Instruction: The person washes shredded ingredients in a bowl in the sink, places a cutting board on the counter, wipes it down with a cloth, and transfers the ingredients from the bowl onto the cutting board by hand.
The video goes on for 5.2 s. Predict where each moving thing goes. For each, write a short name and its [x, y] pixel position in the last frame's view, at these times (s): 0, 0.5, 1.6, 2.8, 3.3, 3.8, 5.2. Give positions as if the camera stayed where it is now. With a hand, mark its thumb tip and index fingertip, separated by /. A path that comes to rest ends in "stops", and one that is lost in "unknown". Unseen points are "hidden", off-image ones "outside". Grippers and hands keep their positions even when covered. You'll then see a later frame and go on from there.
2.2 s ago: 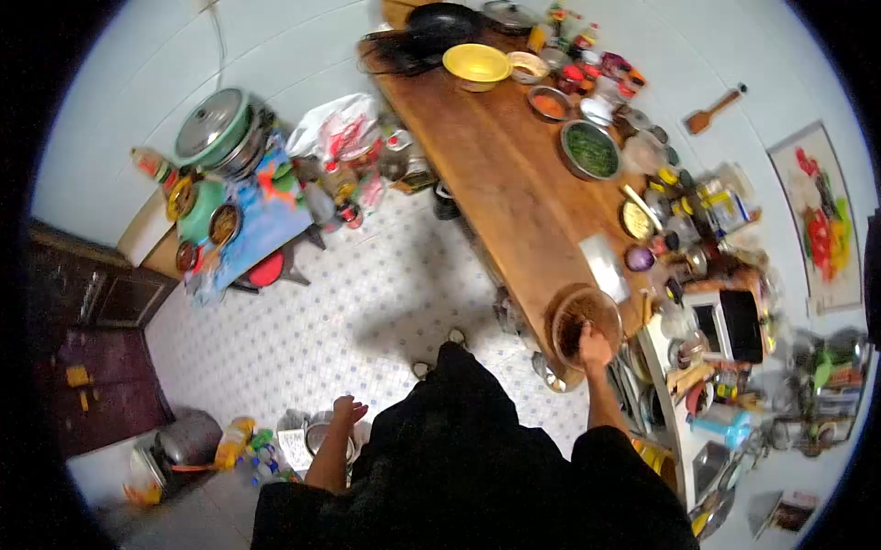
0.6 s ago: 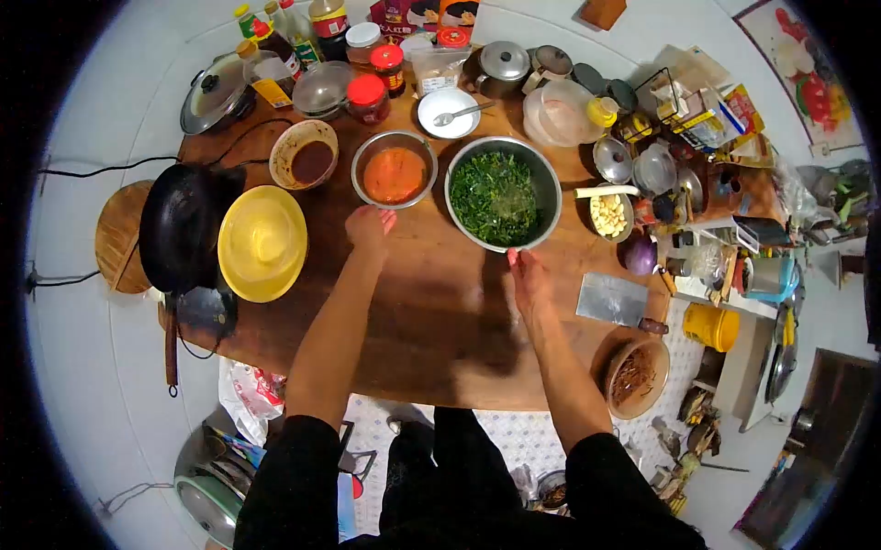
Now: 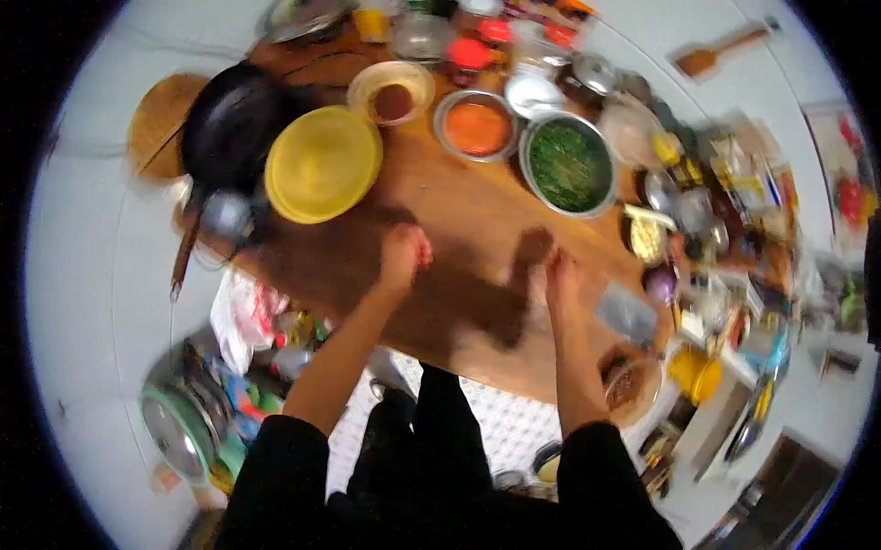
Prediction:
large rectangular wooden cutting board: [427, 114] [427, 114] hidden [238, 475] [237, 515] [188, 537] [449, 319]
left hand: [413, 229]/[419, 238] [315, 491]/[318, 493] outside [222, 506]/[219, 503] [226, 548]/[223, 545] outside [314, 294]/[311, 293]
right hand: [557, 243]/[553, 247] [366, 415]/[369, 409] outside [218, 489]/[216, 487] [219, 534]/[217, 533] unknown

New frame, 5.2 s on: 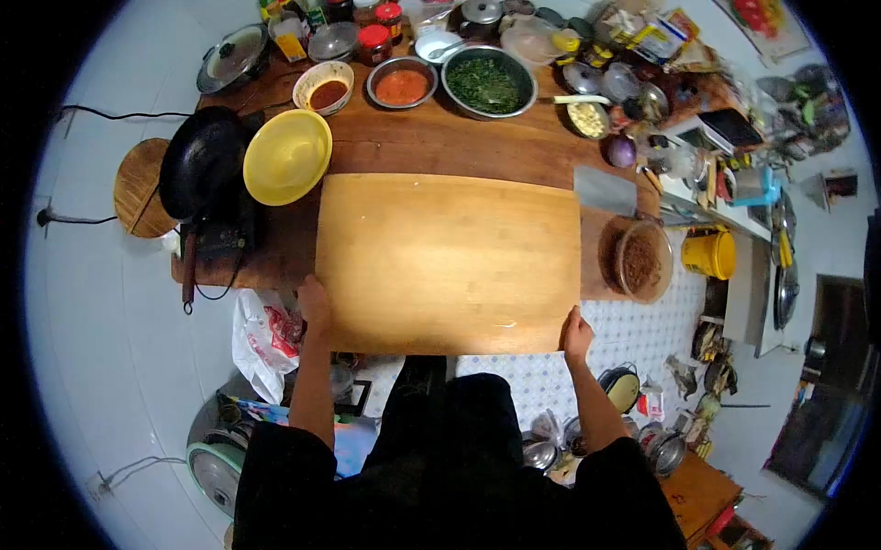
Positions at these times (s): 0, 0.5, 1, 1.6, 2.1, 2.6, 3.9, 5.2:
large rectangular wooden cutting board: [449, 263] [418, 232] [476, 231] stops
left hand: [316, 275]/[314, 278] [334, 237]/[333, 255] [374, 202]/[372, 192] [383, 213]/[381, 195] [370, 206]/[372, 201] [520, 274]/[522, 258] [482, 432]/[481, 429] [745, 250]/[743, 248]
right hand: [578, 305]/[568, 325] [563, 272]/[568, 287] [520, 218]/[524, 217] [438, 166]/[438, 156] [443, 162]/[440, 152] [535, 266]/[511, 262] [611, 314]/[604, 319] [754, 280]/[751, 279]

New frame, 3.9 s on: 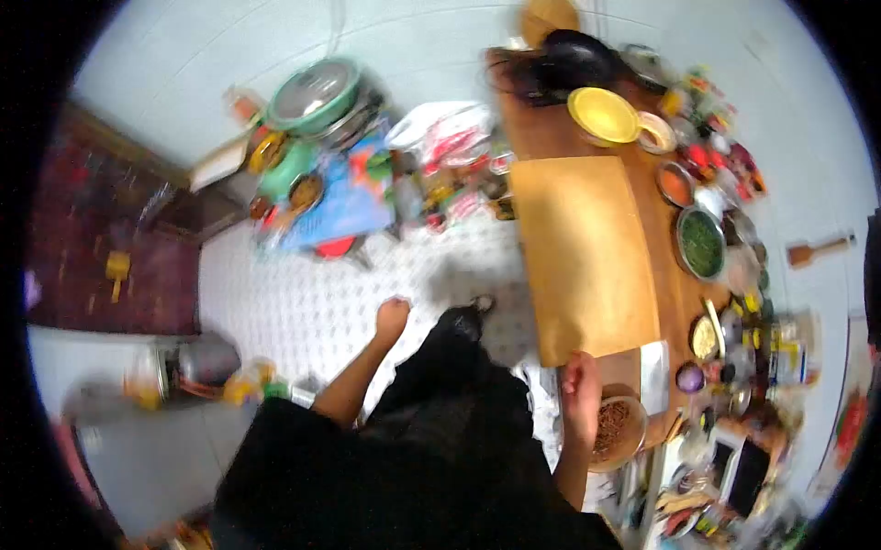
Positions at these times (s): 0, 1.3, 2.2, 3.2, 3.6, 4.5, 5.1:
purple cloth: hidden [697, 547] outside [544, 447] [566, 235] [596, 174] [617, 204]
left hand: [411, 299]/[410, 303] outside outside [536, 429]/[547, 421] [567, 232]/[564, 227] [580, 180]/[590, 180] [608, 211]/[616, 209]
right hand: [583, 359]/[575, 357] outside outside [547, 431]/[557, 412] [601, 259]/[613, 253] [596, 239]/[615, 245] [598, 241]/[615, 244]

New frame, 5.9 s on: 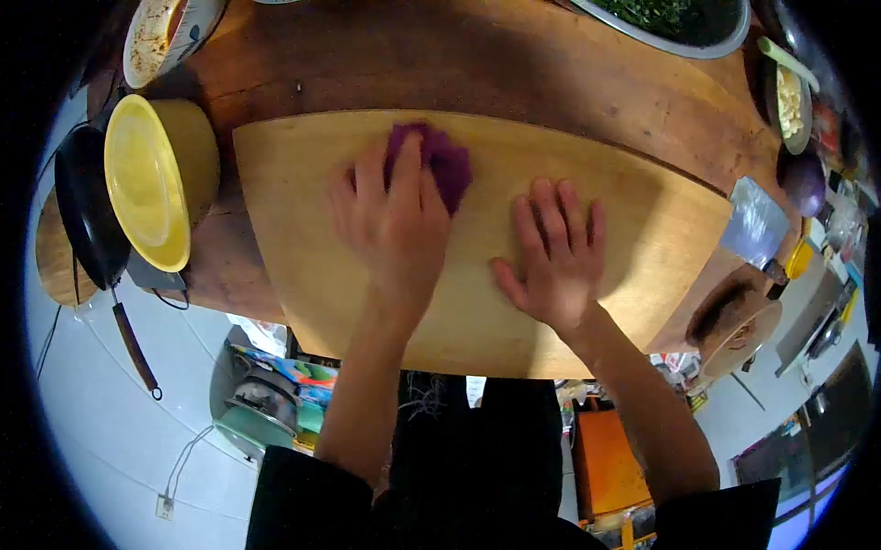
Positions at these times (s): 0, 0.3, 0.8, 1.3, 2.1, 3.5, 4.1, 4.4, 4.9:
translucent plastic bowl: [739, 338] [739, 338] [739, 338] [739, 338] [739, 338] [663, 414] [641, 397] [643, 394] [629, 401]
shredded brown ingredients: [729, 343] [729, 343] [729, 343] [729, 343] [729, 343] [651, 352] [626, 360] [634, 359] [456, 296]
purple cloth: [429, 166] [420, 198] [415, 173] [367, 281] [208, 298] stops
left hand: [411, 178]/[408, 146] [407, 196]/[402, 166] [411, 196]/[409, 167] [350, 283]/[344, 259] [333, 337]/[298, 315] [672, 402]/[721, 366] [524, 421]/[506, 366] [524, 361]/[528, 309] [663, 395]/[667, 378]
right hand: [496, 257]/[511, 199] [489, 266]/[502, 210] [492, 265]/[507, 209] [494, 263]/[509, 208] [556, 400]/[570, 390] [656, 435]/[693, 392] [631, 425]/[650, 397] [638, 425]/[659, 396] [627, 432]/[638, 405]

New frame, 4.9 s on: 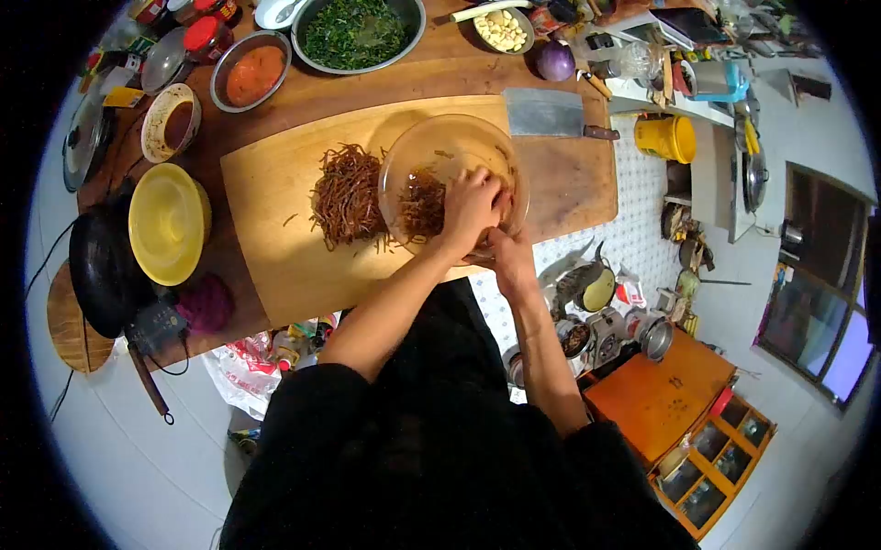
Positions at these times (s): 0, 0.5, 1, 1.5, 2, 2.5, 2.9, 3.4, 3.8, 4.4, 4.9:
translucent plastic bowl: [453, 187] [437, 181] [448, 179] [439, 191] [462, 169] [459, 173] [454, 174] [456, 173] [485, 157] [482, 171] [499, 156]
left hand: [502, 197]/[496, 186] [473, 131]/[478, 131] [474, 228]/[475, 216] [476, 133]/[472, 132] [507, 215]/[507, 208] [488, 213]/[488, 205] [471, 174]/[455, 155] [463, 209]/[458, 194] [415, 216]/[409, 204] [491, 144]/[496, 128] [498, 153]/[502, 137]
right hand: [491, 225]/[486, 208] [480, 218]/[499, 179] [489, 221]/[491, 191] [493, 228]/[488, 212] [511, 224]/[506, 193] [505, 221]/[511, 181] [491, 219]/[515, 179] [493, 213]/[515, 179] [512, 203]/[544, 168] [516, 213]/[533, 184] [538, 196]/[546, 162]

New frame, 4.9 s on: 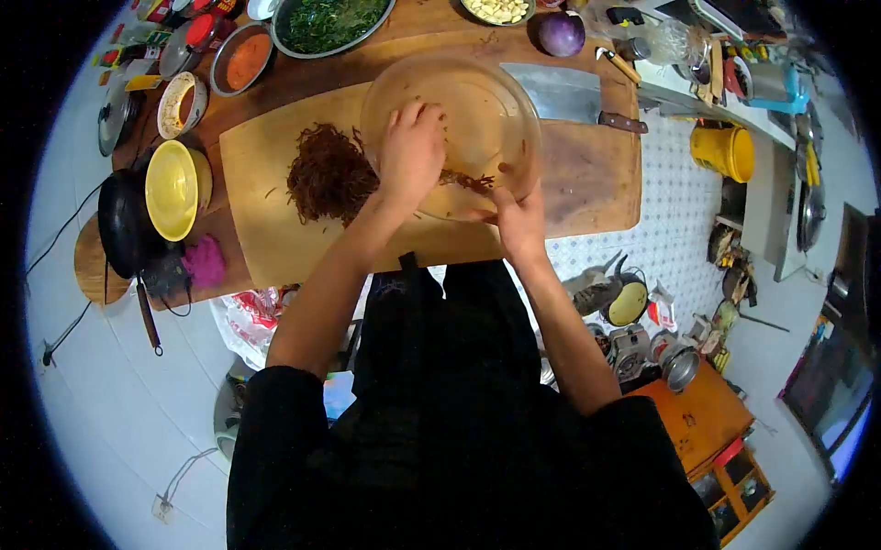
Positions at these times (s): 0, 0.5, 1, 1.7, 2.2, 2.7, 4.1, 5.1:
translucent plastic bowl: [452, 136] [452, 132] [446, 124] [425, 140] [422, 135] [401, 140] [569, 149] [752, 224]
left hand: [440, 133]/[446, 114] [479, 172]/[474, 172] [368, 185]/[378, 171] [421, 197]/[425, 190] [358, 160]/[368, 142] [408, 190]/[411, 161] [374, 201]/[378, 190] [521, 202]/[511, 197]
right hand: [496, 186]/[515, 145] [487, 172]/[507, 149] [479, 176]/[516, 141] [453, 195]/[484, 171] [448, 195]/[472, 171] [430, 195]/[457, 168] [584, 224]/[611, 192] [756, 260]/[758, 250]

